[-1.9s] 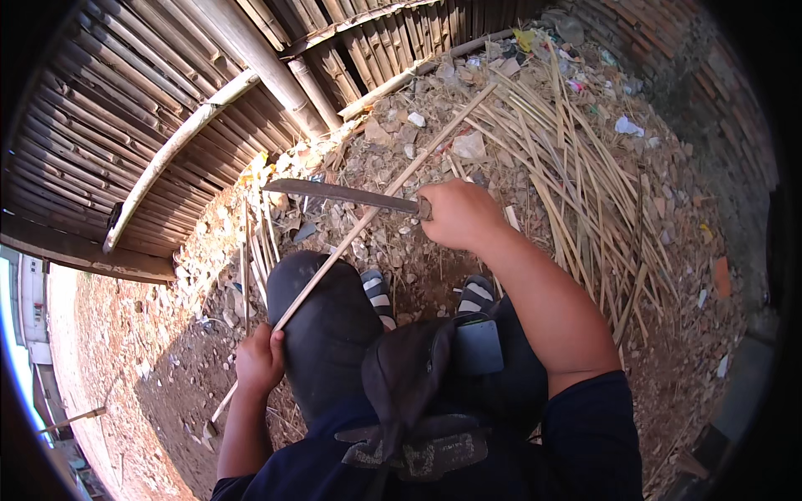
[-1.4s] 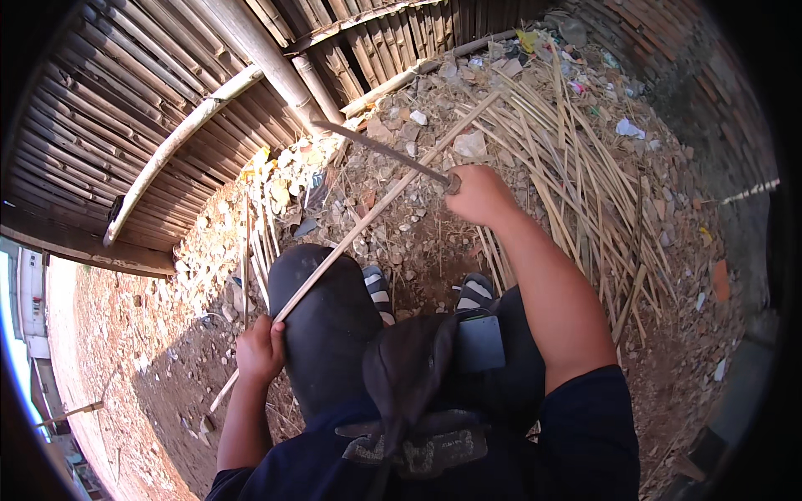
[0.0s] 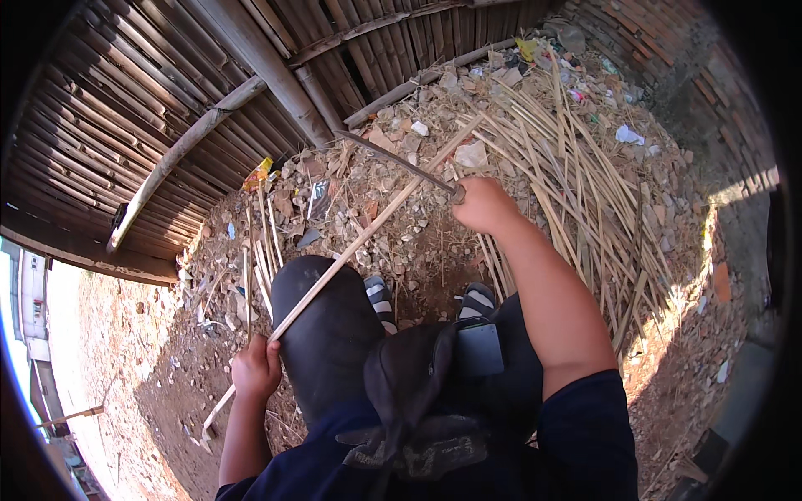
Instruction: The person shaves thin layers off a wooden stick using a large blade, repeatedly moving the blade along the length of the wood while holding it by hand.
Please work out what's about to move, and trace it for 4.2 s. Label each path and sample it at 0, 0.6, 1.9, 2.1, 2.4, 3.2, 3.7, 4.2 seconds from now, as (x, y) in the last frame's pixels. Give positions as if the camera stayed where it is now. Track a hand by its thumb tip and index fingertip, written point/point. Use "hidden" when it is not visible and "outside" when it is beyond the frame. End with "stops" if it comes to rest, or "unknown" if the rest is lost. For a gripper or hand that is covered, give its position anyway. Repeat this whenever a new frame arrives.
machete with wooden handle: (403, 164) (369, 181) (378, 194) (386, 173) (400, 183) (383, 195) (382, 199) (405, 158)
right hand: (460, 209)/(457, 196) (447, 214)/(443, 200) (446, 220)/(447, 204) (449, 210)/(457, 192) (458, 213)/(466, 191) (451, 227)/(451, 210) (444, 225)/(445, 207) (456, 207)/(456, 194)

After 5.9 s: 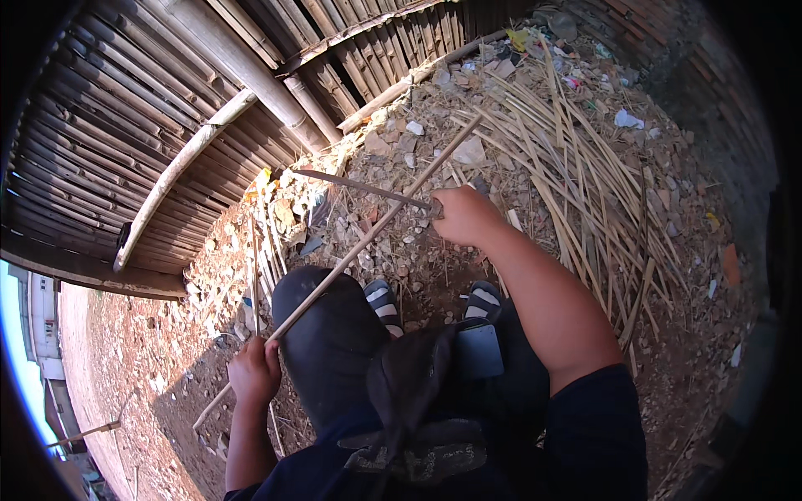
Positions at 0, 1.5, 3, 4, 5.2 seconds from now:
machete with wooden handle: (375, 190) (376, 200) (428, 137) (400, 167) (419, 137)
right hand: (441, 227)/(436, 210) (453, 220)/(448, 206) (478, 195)/(476, 183) (453, 204)/(461, 182) (473, 193)/(480, 176)

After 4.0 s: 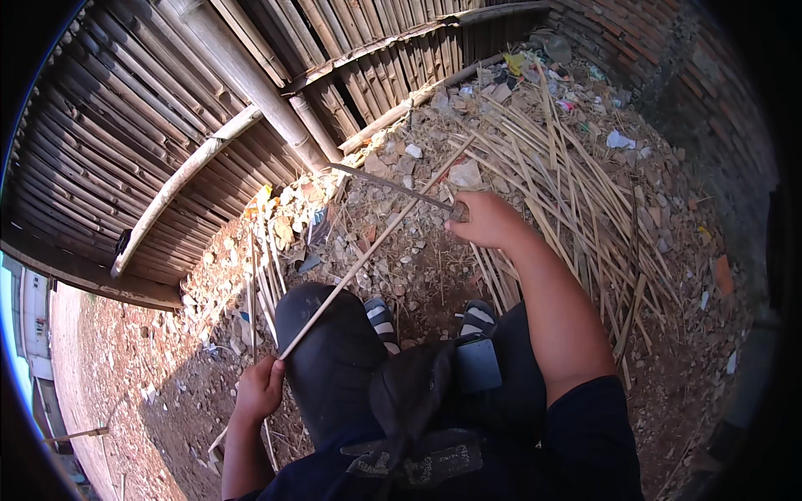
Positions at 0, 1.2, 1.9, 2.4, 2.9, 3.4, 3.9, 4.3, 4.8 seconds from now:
machete with wooden handle: (401, 189) (420, 161) (347, 238) (351, 243) (372, 214) (369, 207) (360, 236) (354, 232) (381, 193)
right hand: (451, 225)/(459, 205) (470, 215)/(476, 198) (425, 246)/(426, 228) (424, 256)/(426, 240) (434, 241)/(434, 227) (434, 245)/(434, 232) (432, 255)/(430, 242) (429, 253)/(428, 237) (436, 239)/(439, 226)

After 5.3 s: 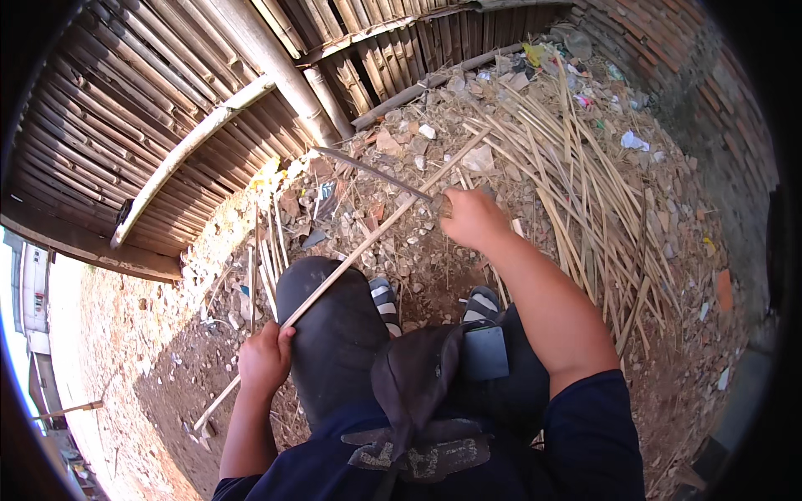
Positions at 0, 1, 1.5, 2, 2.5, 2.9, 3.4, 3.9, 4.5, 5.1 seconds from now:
long bamboo stick: (343, 266) (347, 259) (346, 259) (346, 264) (345, 260) (348, 255) (349, 250) (350, 245) (344, 251) (346, 263)
machete with wooden handle: (386, 178) (359, 210) (392, 174) (418, 150) (416, 147) (387, 172) (359, 235) (358, 230) (357, 225) (376, 196)
right hand: (445, 220)/(446, 205) (432, 232)/(433, 218) (449, 221)/(451, 206) (459, 208)/(462, 191) (457, 203)/(464, 185) (446, 215)/(447, 196) (431, 241)/(429, 226) (433, 238)/(432, 223) (439, 233)/(438, 215) (443, 228)/(439, 214)

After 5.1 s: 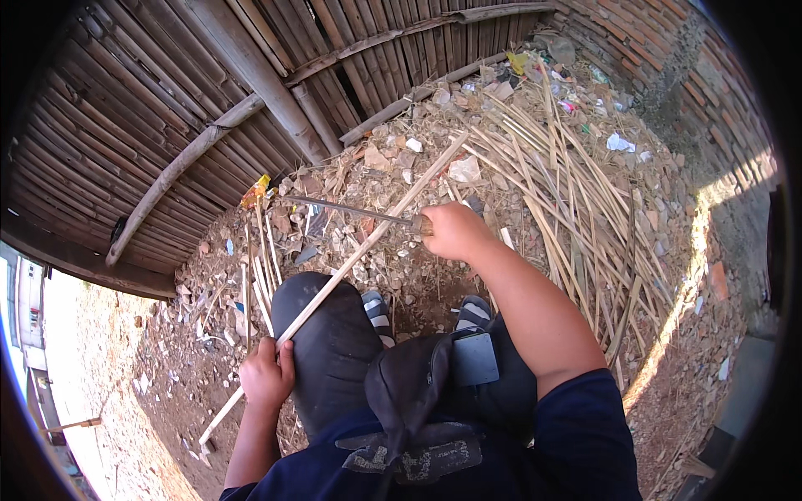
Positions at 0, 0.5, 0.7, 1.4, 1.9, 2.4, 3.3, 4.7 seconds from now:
machete with wooden handle: (362, 212) (367, 206) (365, 213) (357, 199) (353, 202) (359, 204) (391, 177) (380, 188)
right hand: (429, 241)/(424, 227) (430, 236)/(427, 221) (431, 238)/(426, 223) (428, 237)/(426, 225) (427, 239)/(427, 224) (432, 236)/(431, 223) (447, 225)/(445, 214) (453, 223)/(446, 210)

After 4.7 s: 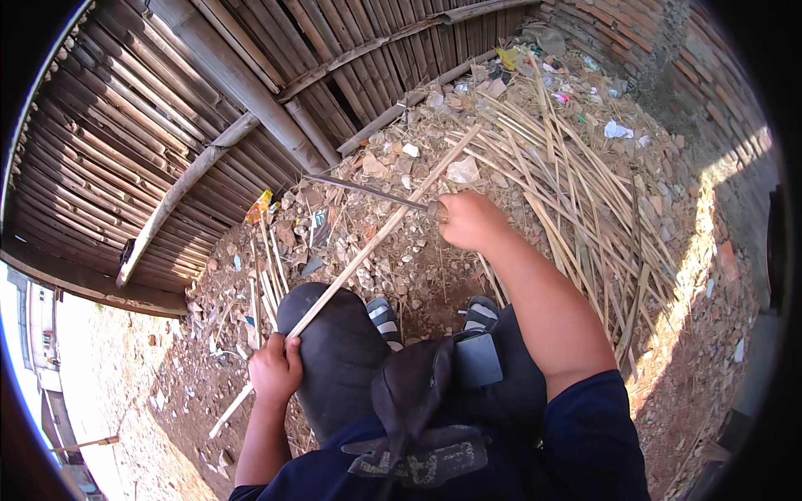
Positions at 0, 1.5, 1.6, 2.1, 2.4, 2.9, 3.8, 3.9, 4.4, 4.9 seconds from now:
machete with wooden handle: (380, 194) (388, 192) (401, 184) (401, 186) (356, 227) (369, 206) (364, 221) (406, 175) (407, 174) (435, 141)
right hand: (453, 225)/(447, 212) (460, 226)/(454, 215) (468, 218)/(462, 205) (464, 218)/(457, 207) (441, 237)/(432, 227) (445, 232)/(439, 220) (442, 235)/(434, 222) (470, 214)/(465, 198) (472, 211)/(468, 199) (476, 199)/(477, 184)

